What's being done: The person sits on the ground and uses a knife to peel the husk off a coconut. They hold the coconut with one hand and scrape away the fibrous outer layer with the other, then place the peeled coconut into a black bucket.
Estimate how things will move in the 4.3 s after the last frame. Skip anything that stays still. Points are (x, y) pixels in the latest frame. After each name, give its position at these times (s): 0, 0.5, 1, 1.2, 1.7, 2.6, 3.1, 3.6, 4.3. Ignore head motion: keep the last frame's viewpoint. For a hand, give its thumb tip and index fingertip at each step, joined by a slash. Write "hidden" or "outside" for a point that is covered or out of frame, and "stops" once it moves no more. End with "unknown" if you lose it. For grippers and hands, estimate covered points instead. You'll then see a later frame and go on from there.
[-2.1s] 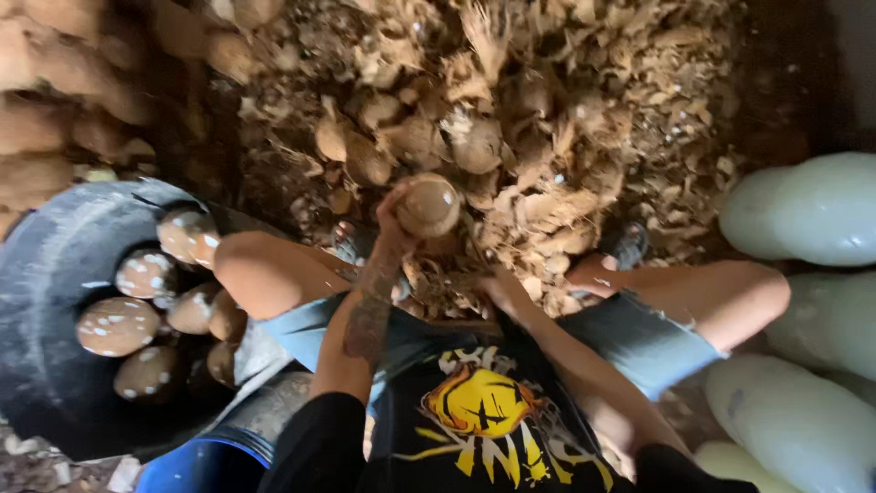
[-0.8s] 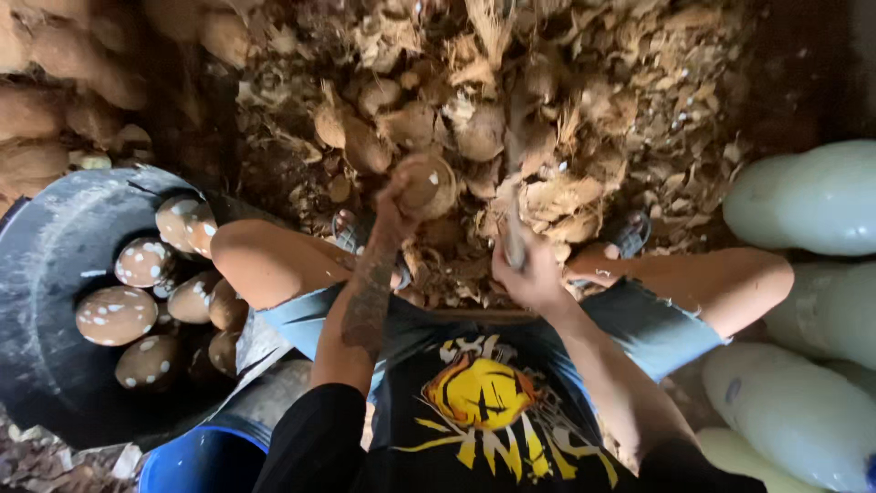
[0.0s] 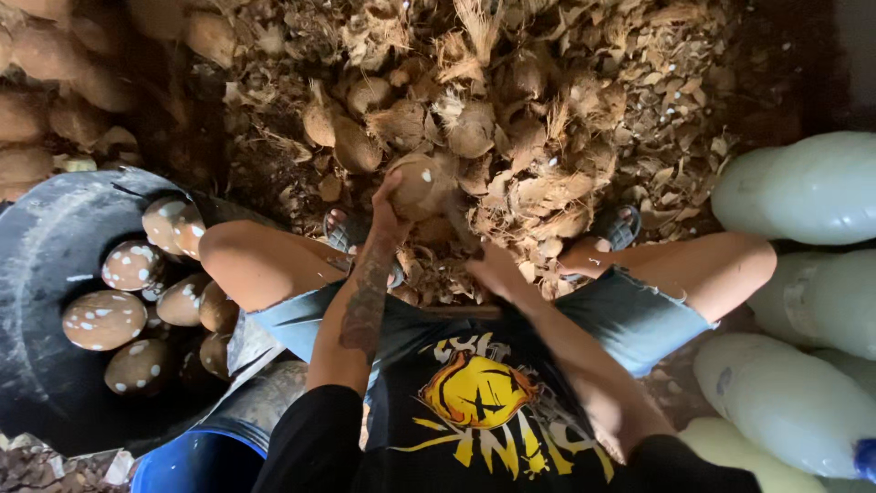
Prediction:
brown coconut with white chipped spots: (418, 188) (420, 194) (424, 205) (418, 197) (421, 199) (414, 196) (418, 201) (417, 186) (420, 194)
curved machete knife: (460, 219) (463, 230) (639, 351) (457, 221) (520, 318) (525, 256) (503, 179) (479, 193) (571, 286)
left hand: (401, 175)/(408, 169) (408, 175)/(398, 184) (393, 179)/(421, 186) (398, 180)/(413, 180) (399, 175)/(421, 181) (394, 178)/(412, 172) (381, 177)/(412, 170) (394, 175)/(415, 171) (397, 174)/(418, 178)
right hand: (457, 273)/(462, 259) (470, 276)/(475, 271) (493, 287)/(494, 287) (482, 280)/(493, 280) (479, 279)/(482, 273) (495, 264)/(499, 259) (487, 265)/(492, 265) (484, 272)/(486, 278) (488, 282)/(490, 276)

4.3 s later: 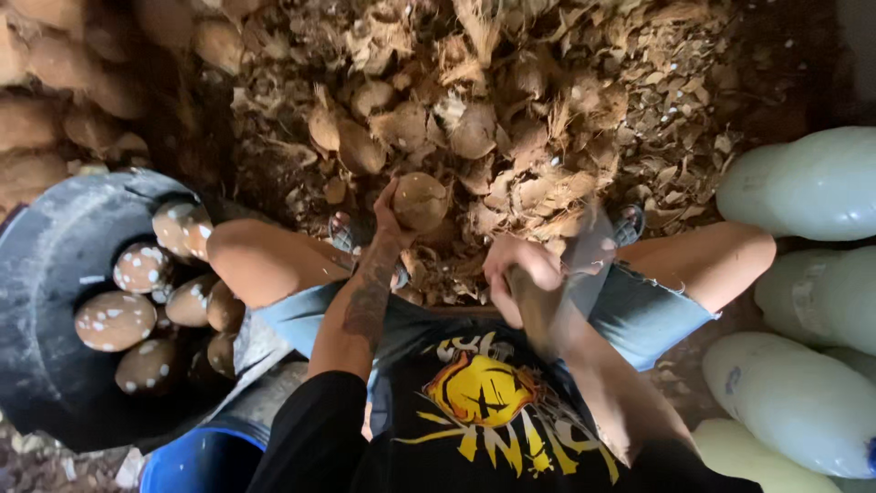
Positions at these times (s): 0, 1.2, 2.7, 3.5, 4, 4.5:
curved machete knife: (568, 288) (515, 328) (544, 289) (469, 244) (465, 241) (462, 231)
left hand: (396, 183)/(417, 186) (403, 174)/(424, 183) (405, 183)/(416, 182) (389, 180)/(407, 190) (392, 171)/(414, 181) (379, 176)/(406, 173)
right hand: (487, 285)/(488, 279) (472, 290)/(477, 287) (474, 288)/(481, 287) (472, 285)/(469, 292) (467, 284)/(469, 278) (460, 281)/(471, 281)

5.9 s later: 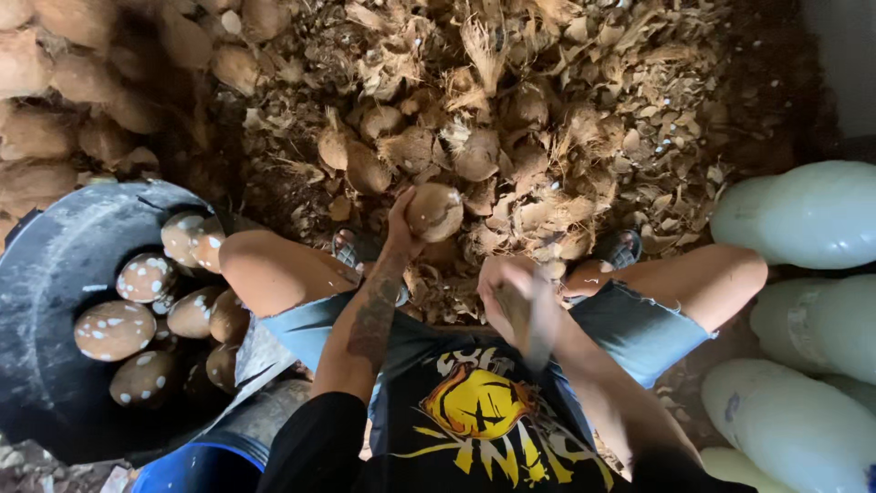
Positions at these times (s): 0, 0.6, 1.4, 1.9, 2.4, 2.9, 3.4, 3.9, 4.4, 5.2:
curved machete knife: (534, 315) (587, 269) (502, 284) (538, 337) (575, 336) (584, 281) (558, 273) (515, 268) (506, 202) (475, 242)
left hand: (420, 179)/(436, 188) (418, 185)/(427, 195) (416, 197)/(414, 186) (407, 182)/(425, 188) (400, 183)/(418, 190) (402, 185)/(418, 192) (401, 183)/(423, 191) (401, 187)/(420, 198) (413, 192)/(431, 201) (405, 195)/(422, 200)
right hand: (484, 300)/(486, 300) (500, 280)/(506, 280) (457, 296)/(458, 274) (481, 285)/(484, 282) (491, 291)/(491, 285) (489, 277)/(513, 257) (489, 279)/(489, 272) (483, 282)/(488, 275) (491, 285)/(491, 289) (457, 286)/(471, 271)

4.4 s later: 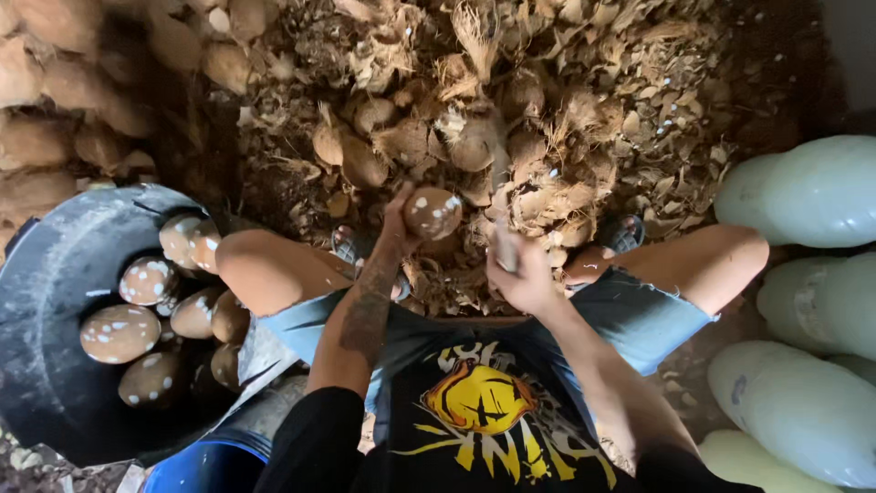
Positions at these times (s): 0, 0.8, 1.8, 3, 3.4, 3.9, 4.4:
brown coconut with white chipped spots: (433, 214) (423, 199) (424, 212) (424, 199) (432, 216) (411, 197) (418, 208)
curved machete knife: (501, 192) (473, 233) (567, 337) (585, 251) (461, 237) (482, 207) (471, 230)
left hand: (408, 185)/(427, 193) (400, 189)/(418, 193) (406, 186)/(424, 193) (404, 187)/(425, 176) (418, 172)/(425, 184) (370, 177)/(408, 166) (393, 177)/(410, 178)
right hand: (490, 276)/(490, 280) (456, 279)/(470, 263) (479, 277)/(484, 269) (530, 309)/(539, 297) (468, 288)/(472, 270) (494, 267)/(488, 258) (476, 276)/(472, 255)

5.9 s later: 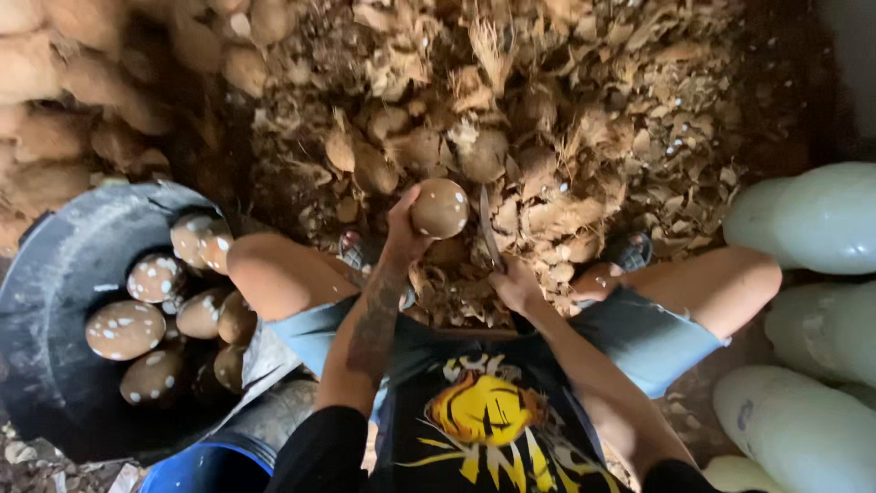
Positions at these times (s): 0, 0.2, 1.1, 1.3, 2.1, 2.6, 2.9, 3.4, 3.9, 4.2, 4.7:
brown coconut with white chipped spots: (439, 208) (426, 210) (430, 211) (428, 199) (439, 208) (430, 219) (434, 214) (430, 219) (425, 211) (430, 207) (427, 166)
curved machete knife: (489, 233) (489, 230) (472, 237) (465, 284) (482, 243) (477, 243) (450, 255) (521, 138) (536, 100) (533, 122) (533, 122)
left hand: (440, 203)/(437, 195) (390, 184)/(431, 177) (406, 189)/(416, 188) (397, 176)/(421, 183) (412, 186)/(431, 191) (413, 186)/(430, 196) (419, 187)/(420, 189) (410, 189)/(420, 192) (406, 182)/(418, 192) (412, 179)/(420, 190) (371, 166)/(381, 162)
right hand: (483, 291)/(484, 286) (490, 293)/(490, 284) (485, 301)/(488, 283) (477, 312)/(480, 293) (479, 297)/(481, 288) (478, 301)/(476, 293) (477, 299)/(473, 284) (510, 185)/(527, 178) (530, 155)/(539, 140) (483, 143)/(492, 142) (434, 173)/(436, 147)

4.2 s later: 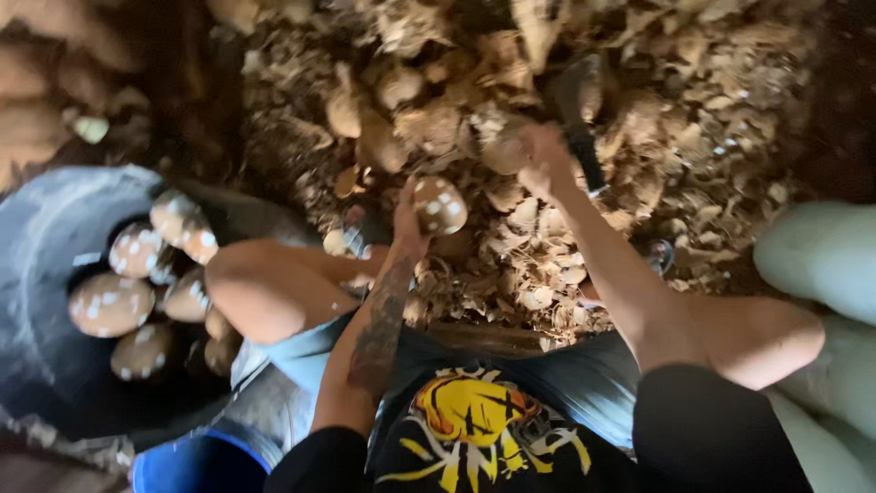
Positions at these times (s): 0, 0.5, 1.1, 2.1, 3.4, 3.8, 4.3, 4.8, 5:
brown coconut with white chipped spots: (438, 205) (441, 170) (56, 246) (106, 212) hidden (114, 210) stops
curved machete knife: (575, 116) (575, 116) (575, 116) (575, 116) (575, 116) (576, 102) (571, 80) (490, 47) outside
left hand: (421, 174)/(429, 180) (373, 176)/(385, 166) (177, 356)/(180, 352) (204, 344)/(204, 340) (113, 209)/(117, 206) (447, 113)/(446, 104) (500, 124)/(498, 108) (483, 140)/(476, 126) (486, 140)/(476, 129)
right hand: (509, 140)/(519, 135) (447, 186)/(452, 150) (83, 286)/(3, 245) (135, 227)/(77, 214) (585, 173)/(588, 157) (578, 176)/(595, 141) (557, 154)/(567, 135) (509, 115)/(516, 90) (531, 75)/(550, 49)

